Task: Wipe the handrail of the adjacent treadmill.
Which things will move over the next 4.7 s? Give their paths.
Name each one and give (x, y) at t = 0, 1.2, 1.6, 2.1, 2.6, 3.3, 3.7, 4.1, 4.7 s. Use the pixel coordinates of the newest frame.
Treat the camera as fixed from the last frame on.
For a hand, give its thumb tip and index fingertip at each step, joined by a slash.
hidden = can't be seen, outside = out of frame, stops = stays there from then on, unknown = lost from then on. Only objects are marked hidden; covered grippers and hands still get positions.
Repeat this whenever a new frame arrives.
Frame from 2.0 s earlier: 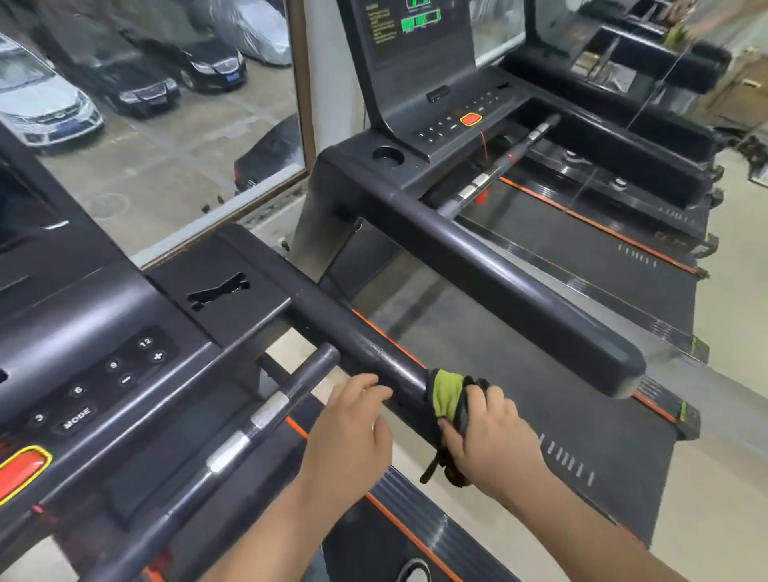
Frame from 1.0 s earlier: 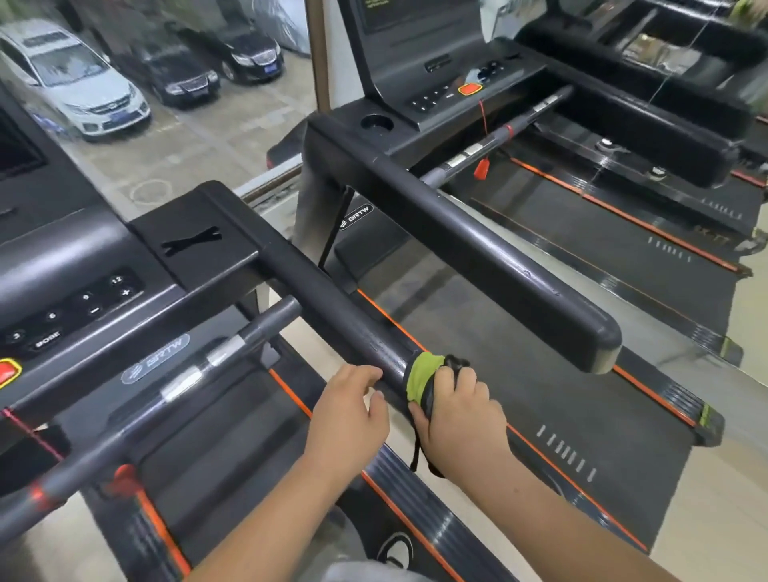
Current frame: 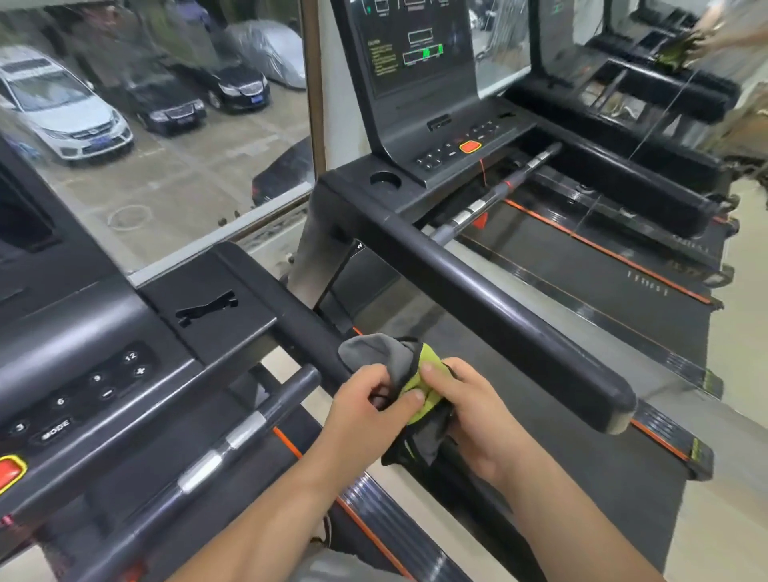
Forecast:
gray and green cleaning cloth: (406, 384) (368, 423) (331, 359) (359, 376) (314, 340) (283, 307) (329, 351) (300, 314) (390, 405)
left hand: (417, 393)/(396, 407) (330, 443)/(334, 452) (299, 409)/(309, 404) (299, 387)/(309, 386) (280, 370)/(289, 352) (261, 368)/(269, 346) (272, 373)/(279, 358) (276, 377)/(287, 366) (343, 445)/(354, 435)
right hand: (421, 367)/(417, 379) (391, 458)/(366, 420) (323, 366)/(354, 328) (349, 407)/(353, 357) (316, 363)/(317, 327) (279, 329)/(283, 294) (322, 367)/(333, 329) (297, 327)/(308, 301) (380, 433)/(392, 380)

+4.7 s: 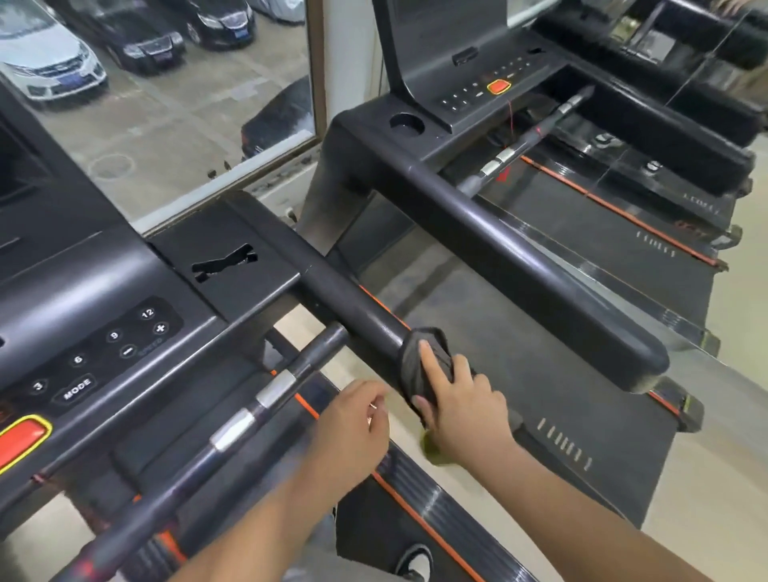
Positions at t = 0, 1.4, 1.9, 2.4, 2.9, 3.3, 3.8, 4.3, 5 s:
gray and green cleaning cloth: (424, 366) (542, 462) (597, 542) (614, 532) (577, 537) (599, 507) (468, 399) (354, 300) (493, 442)
left hand: (378, 406)/(389, 396) (519, 504)/(533, 482) (558, 521)/(573, 509) (578, 557)/(598, 547) (539, 541)/(570, 536) (543, 537)/(567, 525) (425, 439)/(446, 427) (340, 368)/(357, 351) (537, 419)/(491, 415)
right hand: (414, 394)/(426, 341) (532, 501)/(543, 450) (613, 503)/(596, 503) (622, 552)/(617, 524) (602, 480)/(587, 500) (568, 532)/(580, 485) (457, 404)/(475, 363) (344, 321)/(357, 278) (587, 457)/(576, 489)

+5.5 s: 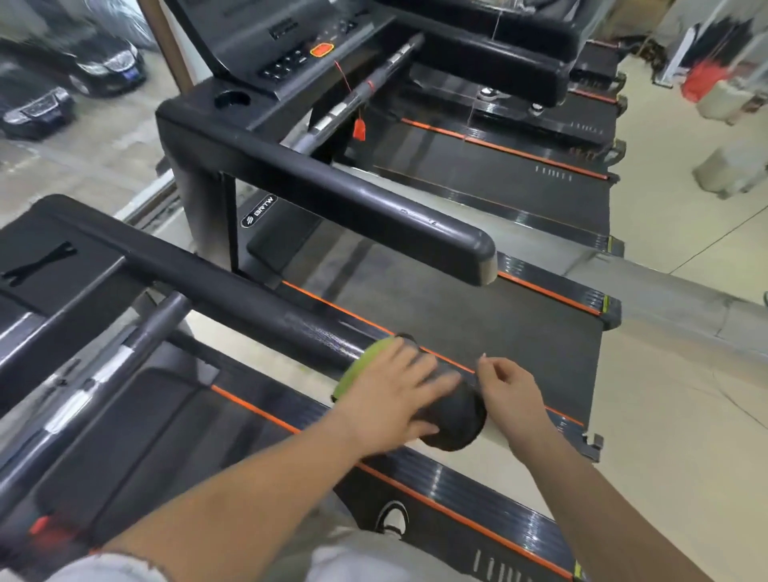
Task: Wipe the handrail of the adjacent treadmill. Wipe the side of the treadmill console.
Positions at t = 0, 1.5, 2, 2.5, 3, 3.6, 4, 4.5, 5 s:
gray and green cleaning cloth: (426, 396) (251, 342) (225, 308) (329, 350) (531, 412) (605, 324) (527, 212) (491, 179) (527, 76)
left hand: (435, 428)/(446, 368) (257, 361)/(247, 336) (207, 275)/(212, 318) (343, 346)/(336, 379) (573, 403)/(576, 422) (599, 330)/(580, 324) (532, 239)/(513, 235) (487, 153)/(478, 149) (529, 60)/(506, 55)
right hand: (483, 358)/(479, 384) (275, 319)/(297, 302) (236, 284)/(237, 269) (356, 343)/(361, 330) (561, 371)/(549, 406) (655, 252)/(608, 271) (542, 166)/(532, 178) (479, 127)/(472, 143) (507, 42)/(498, 53)

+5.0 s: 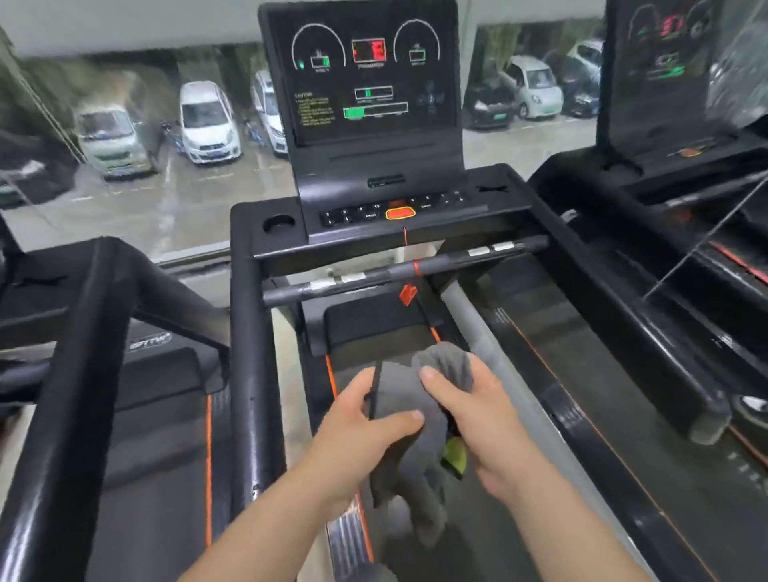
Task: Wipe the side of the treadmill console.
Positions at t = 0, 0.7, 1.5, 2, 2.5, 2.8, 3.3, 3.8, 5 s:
gray and green cleaning cloth: (414, 432) (385, 213) (267, 194) (274, 212) (280, 215) (281, 219) (287, 225) (298, 238) (294, 230)
left hand: (424, 416)/(413, 381) (376, 196)/(381, 193) (282, 198)/(273, 202) (291, 217)/(283, 229) (298, 228)/(294, 230) (271, 241)/(275, 236) (290, 221)/(290, 226) (281, 215)/(288, 222) (284, 218)/(289, 215)
right hand: (425, 367)/(423, 366) (381, 183)/(379, 188) (308, 226)/(284, 196) stops

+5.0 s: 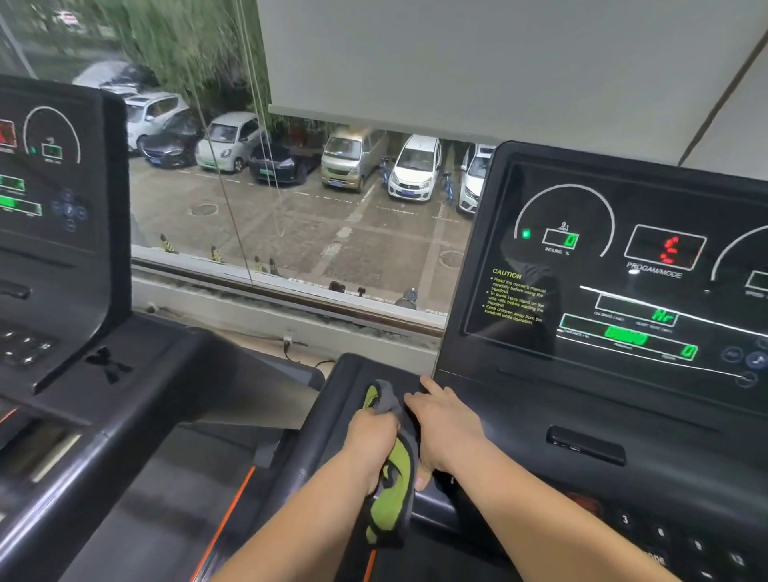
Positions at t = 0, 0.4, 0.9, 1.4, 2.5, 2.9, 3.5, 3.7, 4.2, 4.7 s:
gray and green cleaning cloth: (391, 462) (381, 414) (387, 453) (344, 403) (388, 384) (378, 383) (380, 378) (388, 361) stops
left hand: (388, 430)/(397, 431) (368, 437)/(384, 422) (389, 426)/(390, 435) (346, 434)/(346, 428) (401, 398)/(407, 380) (400, 452)/(398, 412) (399, 436)/(402, 395) (413, 380)/(410, 354) stops
right hand: (413, 484)/(407, 393) (414, 478)/(414, 413) (414, 486)/(408, 407) (414, 482)/(415, 403) (408, 479)/(430, 350) (410, 475)/(429, 351) stops

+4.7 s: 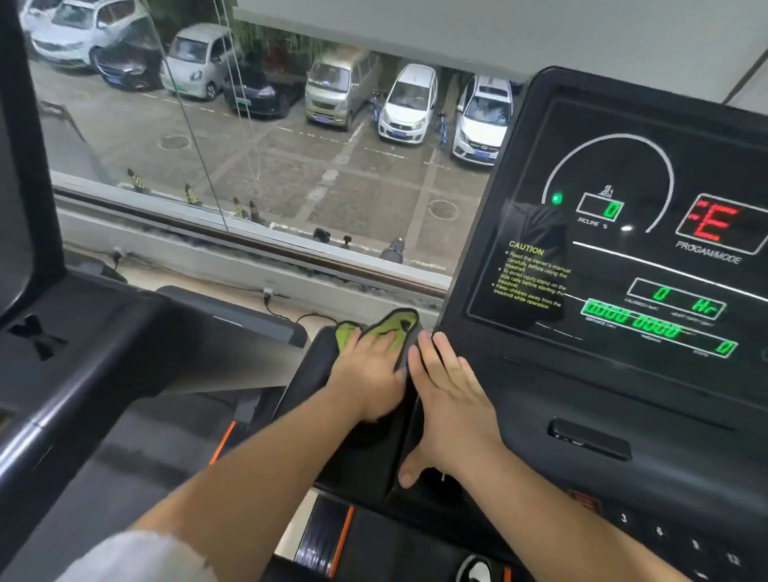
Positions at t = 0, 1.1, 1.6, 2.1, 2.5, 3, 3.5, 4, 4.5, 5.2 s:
gray and green cleaning cloth: (379, 334) (286, 429) (303, 442) (305, 456) (240, 472) (321, 419) (302, 432) (256, 515) (274, 485) outside
left hand: (404, 364)/(401, 333) (318, 483)/(288, 462) (325, 411)/(291, 418) (300, 388)/(285, 407) (291, 509)/(252, 499) (325, 367)/(309, 356) (300, 399)/(282, 404) (266, 524)/(237, 522) (275, 484)/(249, 480) outside
right hand: (397, 475)/(419, 335) (370, 495)/(370, 364) (370, 491)/(368, 365) (367, 494)/(365, 365) (328, 488)/(343, 362) (333, 485)/(345, 360) (333, 480)/(342, 358) (326, 482)/(346, 367) (300, 551)/(327, 535) outside

